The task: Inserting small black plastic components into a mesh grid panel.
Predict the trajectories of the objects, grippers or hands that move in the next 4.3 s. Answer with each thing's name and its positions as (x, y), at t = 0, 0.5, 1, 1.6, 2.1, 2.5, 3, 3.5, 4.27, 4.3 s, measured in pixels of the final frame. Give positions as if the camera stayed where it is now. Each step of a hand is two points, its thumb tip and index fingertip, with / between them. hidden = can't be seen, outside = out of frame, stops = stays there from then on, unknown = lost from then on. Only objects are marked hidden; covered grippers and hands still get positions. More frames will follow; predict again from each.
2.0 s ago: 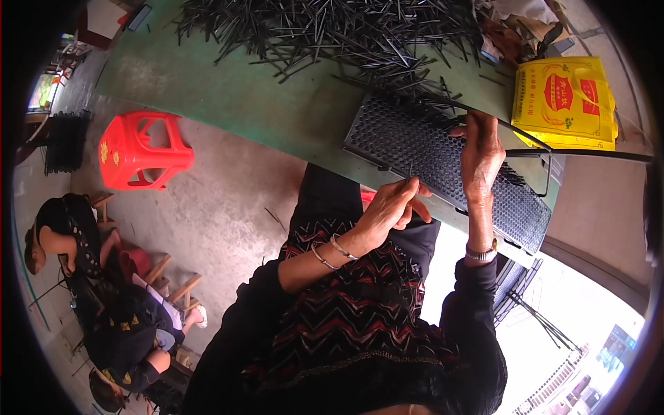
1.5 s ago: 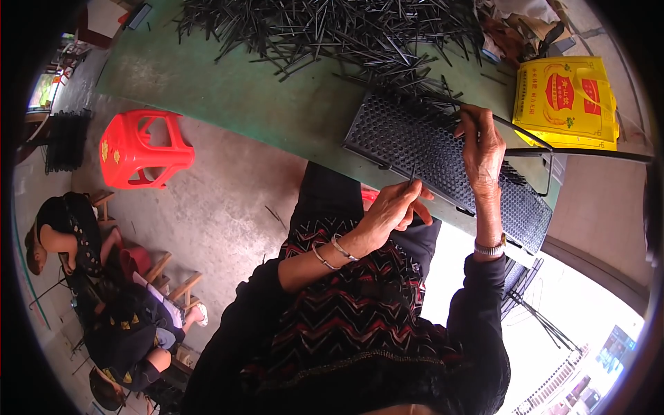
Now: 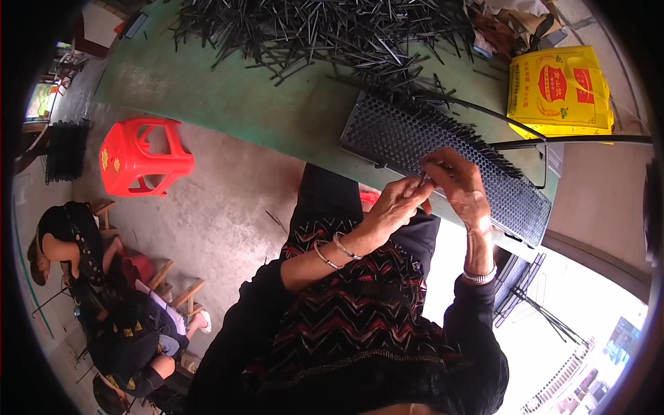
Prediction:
left hand: (431, 182)/(435, 192) (409, 174)/(423, 190) (334, 116)/(358, 128) (339, 86)/(349, 92) (349, 60)/(352, 65) (348, 72)/(357, 77) (354, 59)/(359, 66) (364, 63)/(370, 71) (374, 48)/(381, 67) (377, 45)/(383, 68)
right hand: (429, 166)/(425, 160) (467, 118)/(469, 113) (448, 120)/(449, 109) (387, 83)/(393, 54) (379, 64)/(380, 41) (393, 31)/(378, 19) (385, 40)/(379, 33) (397, 85)/(393, 39) (391, 62)/(390, 39) (390, 62)/(392, 39)

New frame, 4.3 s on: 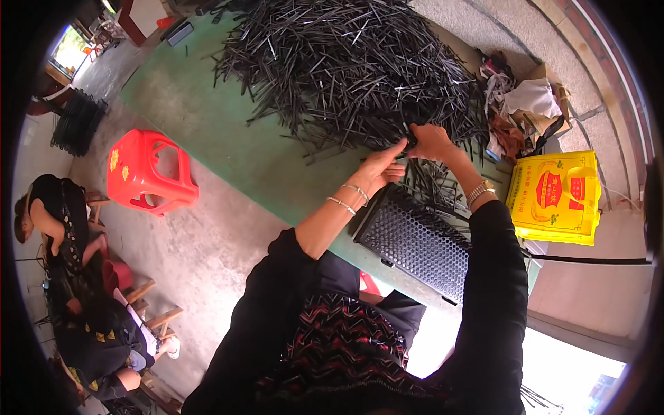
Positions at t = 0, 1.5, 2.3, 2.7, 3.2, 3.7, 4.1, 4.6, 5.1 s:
bundle of black plastic sticks: (409, 141) (409, 129) (402, 124) (393, 118) (395, 143) (386, 146) (367, 123) (354, 146) (346, 148)
left hand: (402, 140)/(401, 161) (405, 99)/(416, 103) (389, 82)/(390, 92) (372, 80)/(375, 89) (391, 108)/(397, 116) (394, 124)/(397, 124) (362, 135)/(359, 118) (366, 155)/(348, 137) (359, 153)/(352, 144)
right hand: (408, 157)/(414, 134) (414, 125)/(418, 111) (421, 125)/(407, 138) (425, 133)/(422, 136) (399, 122)/(401, 118) (391, 102)/(387, 104) (340, 125)/(389, 93) (344, 134)/(352, 124) (420, 195)/(445, 193)

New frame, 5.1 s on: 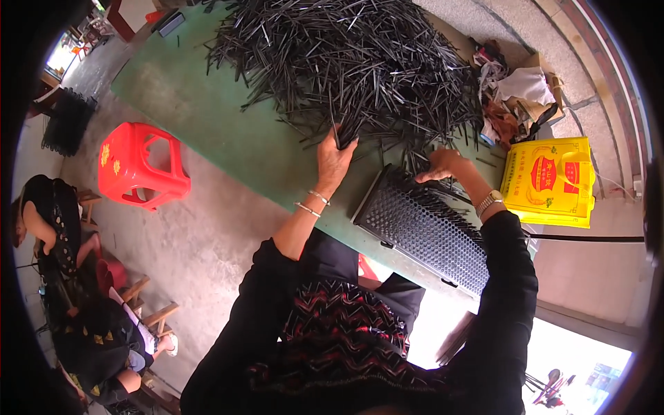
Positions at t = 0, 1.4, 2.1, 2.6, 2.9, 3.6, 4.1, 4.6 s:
bundle of black plastic sticks: (344, 133) (383, 119) (348, 119) (346, 138) (348, 140) (330, 141) (329, 153) (335, 155)
left hand: (357, 137)/(350, 128) (367, 87)/(390, 97) (364, 129)/(353, 115) (369, 141)/(354, 130) (363, 145)/(356, 141) (348, 146)/(348, 149) (346, 157)/(341, 149) (351, 161)/(346, 155)
right hand: (418, 180)/(442, 178) (385, 104)/(387, 98) (385, 81)/(363, 86) (349, 115)/(350, 118) (378, 99)/(376, 94) (413, 168)/(411, 167) (414, 170)/(411, 168) (405, 173)/(405, 167)

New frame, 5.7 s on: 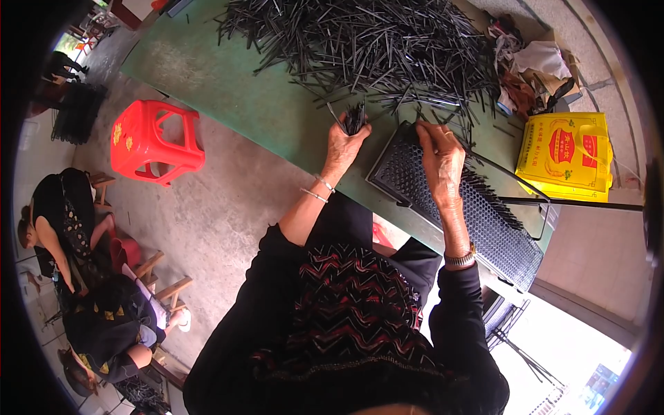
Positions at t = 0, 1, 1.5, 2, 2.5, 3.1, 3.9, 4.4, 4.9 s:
bundle of black plastic sticks: (354, 119) (352, 119) (355, 119) (352, 118) (353, 120) (355, 125) (362, 128) (365, 125) (420, 223)
left hand: (369, 125)/(362, 119) (369, 124)/(362, 118) (372, 125)/(365, 120) (368, 124)/(363, 120) (370, 125)/(364, 120) (372, 133)/(367, 127) (378, 131)/(369, 123) (382, 130)/(379, 131) (422, 238)/(407, 236)
right hand: (421, 130)/(421, 121) (419, 127)/(419, 118) (425, 134)/(424, 122) (421, 130)/(421, 120) (424, 131)/(425, 123) (420, 126)/(421, 113) (462, 142)/(459, 133) (431, 145)/(431, 135) (432, 179)/(428, 174)

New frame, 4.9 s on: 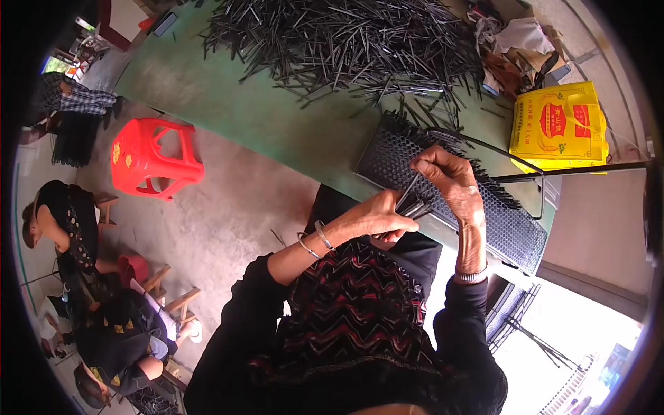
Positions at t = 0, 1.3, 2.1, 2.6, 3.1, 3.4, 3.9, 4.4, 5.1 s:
bundle of black plastic sticks: (412, 211) (391, 186) (390, 188) (385, 192) (383, 190) (383, 192) (382, 191) (386, 190) (390, 194)
left hand: (416, 225)/(400, 225) (407, 185)/(408, 191) (406, 185)/(407, 187) (404, 190)/(407, 193) (398, 185)/(401, 195) (397, 187)/(399, 192) (397, 187)/(398, 192) (401, 189)/(402, 194) (408, 193)/(409, 192)
right hand: (418, 164)/(414, 159) (415, 166)/(414, 159) (421, 168)/(419, 169) (425, 173)/(425, 171) (443, 136)/(446, 133) (434, 132)/(437, 131) (429, 129)/(428, 125) (425, 141)/(432, 132) (421, 174)/(418, 173)

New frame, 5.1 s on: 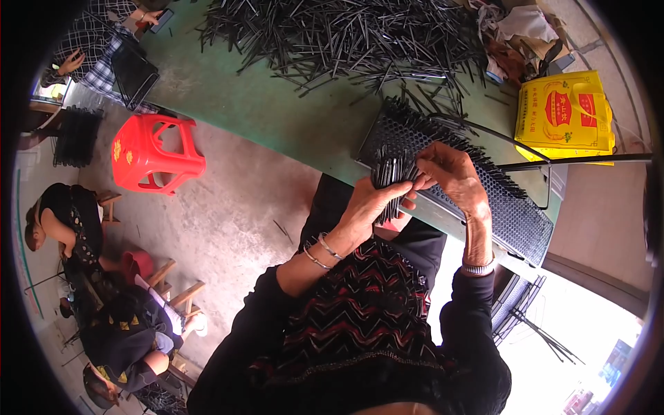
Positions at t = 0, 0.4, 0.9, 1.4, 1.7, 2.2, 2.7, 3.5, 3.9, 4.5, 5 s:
bundle of black plastic sticks: (391, 183) (392, 185) (389, 183) (387, 184) (387, 185) (390, 185) (390, 183) (386, 184) (397, 190) (399, 189) (402, 191)
left hand: (409, 181)/(411, 180) (408, 175)/(411, 179) (406, 175)/(407, 186) (403, 176)/(403, 190) (404, 176)/(406, 189) (406, 176)/(408, 190) (406, 176)/(410, 184) (403, 174)/(403, 177) (413, 183)/(415, 184) (414, 181)/(413, 192) (420, 188)/(417, 200)
right hand: (422, 161)/(419, 161) (457, 129)/(457, 126) (456, 129)/(455, 126) (453, 124)/(452, 120) (448, 132)/(446, 127) (441, 126)/(440, 118) (436, 127)/(438, 117) (455, 153)/(450, 150) (464, 139)/(463, 133) (446, 136)/(446, 124) (432, 171)/(433, 158)

